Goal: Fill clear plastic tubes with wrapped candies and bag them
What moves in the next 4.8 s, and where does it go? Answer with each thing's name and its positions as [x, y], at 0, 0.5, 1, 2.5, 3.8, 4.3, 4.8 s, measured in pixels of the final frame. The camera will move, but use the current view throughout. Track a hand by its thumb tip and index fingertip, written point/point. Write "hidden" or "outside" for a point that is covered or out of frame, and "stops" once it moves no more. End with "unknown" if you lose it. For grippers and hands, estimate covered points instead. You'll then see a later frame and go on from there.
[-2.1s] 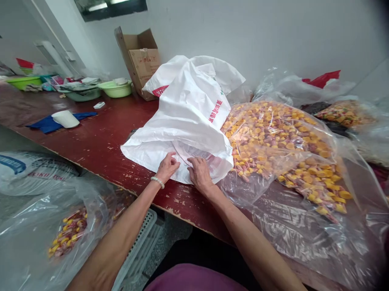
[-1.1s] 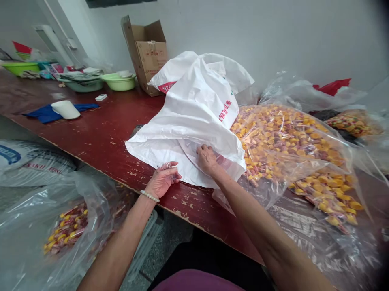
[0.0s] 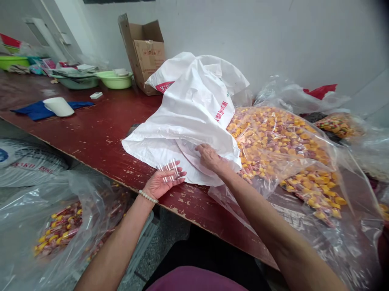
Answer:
bunch of clear plastic tubes: [170, 172] [171, 173] [185, 180] [222, 201] [236, 212] [250, 225] [245, 224]
left hand: [176, 172]/[180, 163] [179, 172]/[180, 161] [188, 176]/[190, 169] [241, 220]/[228, 190] [253, 229]/[241, 204] [265, 245]/[256, 217] [262, 244]/[247, 214]
right hand: [201, 158]/[195, 153] [199, 157]/[196, 151] [198, 183]/[188, 171] [313, 187]/[315, 186] [320, 199]/[307, 189] [272, 236]/[257, 213] [265, 252]/[261, 226]

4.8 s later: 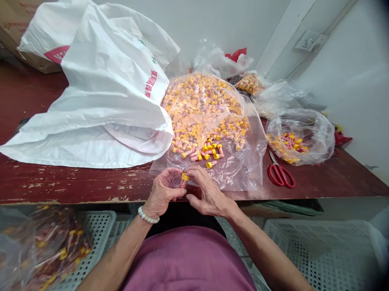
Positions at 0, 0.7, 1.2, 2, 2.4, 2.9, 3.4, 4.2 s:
bunch of clear plastic tubes: [177, 182] [182, 182] [184, 185] [182, 180] [184, 181] [181, 178] [187, 181] [176, 183]
left hand: [189, 190]/[180, 173] [192, 195]/[188, 177] [194, 199]/[194, 182] [192, 192]/[187, 176] [198, 194]/[192, 178] [191, 190]/[186, 174] [196, 193]/[192, 178] [183, 197]/[186, 186]
right hand: [192, 195]/[184, 177] [201, 165]/[200, 159] [193, 180]/[191, 177] [215, 155]/[214, 151] [193, 181]/[190, 177] [209, 157]/[205, 152] [205, 154]/[207, 152] [169, 213]/[177, 164]

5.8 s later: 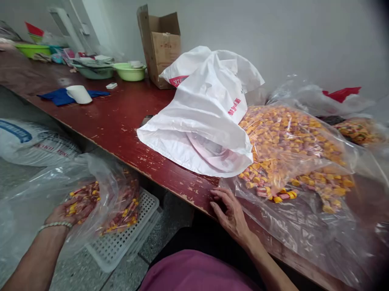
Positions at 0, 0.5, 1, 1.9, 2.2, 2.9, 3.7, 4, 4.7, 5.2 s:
bunch of clear plastic tubes: hidden hidden hidden [197, 149] [189, 148] [186, 150] [198, 159] [200, 162] [189, 159] [201, 166]
left hand: [82, 193]/[80, 193] [187, 146]/[191, 143] [207, 129]/[206, 131] [193, 156]/[196, 146] [191, 152]/[191, 144] [194, 153]/[188, 144] [205, 166]/[203, 153] [211, 170]/[207, 154] [200, 160]/[191, 153] [210, 171]/[202, 159]
right hand: [214, 204]/[211, 194] [213, 147]/[208, 144] [213, 141]/[215, 132] [203, 149]/[200, 143] [206, 146]/[204, 141] [203, 147]/[206, 146] unknown

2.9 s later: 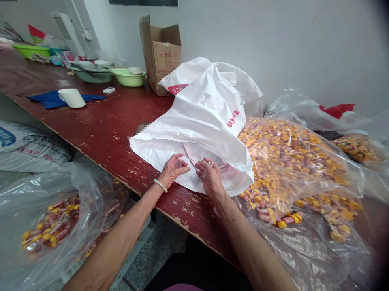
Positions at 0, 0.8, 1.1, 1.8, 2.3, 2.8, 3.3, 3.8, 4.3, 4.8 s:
bunch of clear plastic tubes: [182, 164] [195, 176] [196, 180] [184, 176] [197, 185] [234, 225] [248, 234] [243, 228] [238, 223] [239, 224]
pink candy with yellow cap: hidden hidden hidden hidden hidden hidden [291, 248] [266, 234] [246, 217] [247, 218]
left hand: [190, 168]/[185, 157] [202, 185]/[200, 169] [208, 189]/[205, 170] [196, 177]/[187, 168] [208, 191]/[199, 176] [251, 244]/[242, 219] [255, 249]/[256, 232] [253, 245]/[252, 228] [250, 241]/[243, 221] [251, 243]/[244, 222]

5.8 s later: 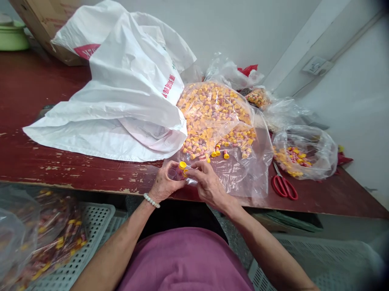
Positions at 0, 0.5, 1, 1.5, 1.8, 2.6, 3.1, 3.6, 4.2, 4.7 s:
right hand: [198, 179]/[185, 173] [227, 155]/[223, 153] [220, 159]/[216, 155] [198, 165]/[184, 160] [193, 178]/[180, 176] [195, 163]/[188, 158] [186, 172]/[174, 169] [219, 155]/[215, 150] [181, 173]/[175, 175] [182, 179]/[172, 175]

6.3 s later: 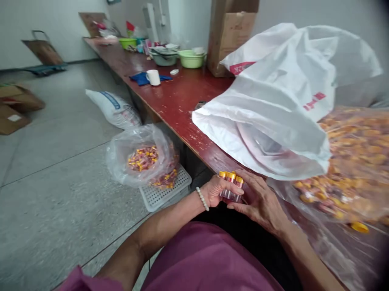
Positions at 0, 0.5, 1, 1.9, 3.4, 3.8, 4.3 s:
bunch of clear plastic tubes: [231, 187] [144, 159] hidden hidden hidden hidden hidden
bunch of clear plastic tubes: hidden hidden hidden hidden [264, 138] [259, 141] [251, 143]
left hand: [242, 192]/[240, 185] [147, 149]/[145, 149] [168, 134]/[164, 129] [256, 134]/[264, 129] [267, 143]/[265, 135] [266, 147]/[262, 138] [257, 147]/[255, 140]
right hand: [229, 203]/[235, 171] [246, 191]/[248, 178] [245, 191]/[242, 182] [269, 141]/[273, 139] [266, 140]/[262, 138] [263, 142]/[260, 137] [264, 150]/[263, 145]

